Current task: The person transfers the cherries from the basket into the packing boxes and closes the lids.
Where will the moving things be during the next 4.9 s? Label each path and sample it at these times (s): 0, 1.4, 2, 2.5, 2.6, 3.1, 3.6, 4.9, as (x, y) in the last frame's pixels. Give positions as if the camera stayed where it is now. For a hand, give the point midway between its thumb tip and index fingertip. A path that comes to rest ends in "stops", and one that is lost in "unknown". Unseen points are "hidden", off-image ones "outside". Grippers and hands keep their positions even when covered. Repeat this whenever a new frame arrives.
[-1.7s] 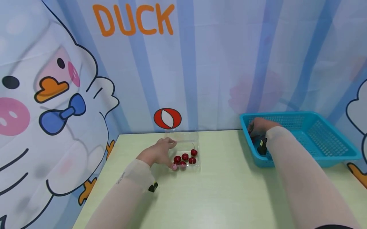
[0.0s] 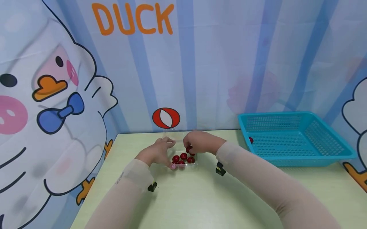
red cherry: (189, 149) (188, 160) stops
red cherry: (251, 140) (251, 140) (251, 140) (252, 137) (253, 136) (254, 133) (240, 109) (188, 155)
right hand: (188, 148) (234, 119) (243, 129) (245, 137) (246, 137) (250, 129) (231, 114) (187, 147)

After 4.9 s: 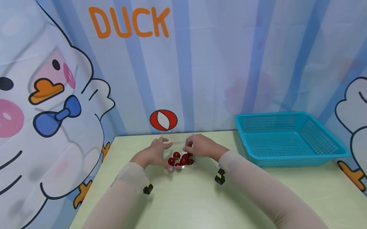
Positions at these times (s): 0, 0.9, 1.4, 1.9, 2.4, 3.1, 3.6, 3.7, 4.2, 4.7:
left hand: (174, 152) (162, 144) (163, 143) (161, 135) (159, 126) (161, 147) (162, 154) (162, 154) (161, 151) (162, 149)
right hand: (184, 149) (194, 140) (193, 141) (192, 139) (194, 139) (195, 141) (194, 142) stops

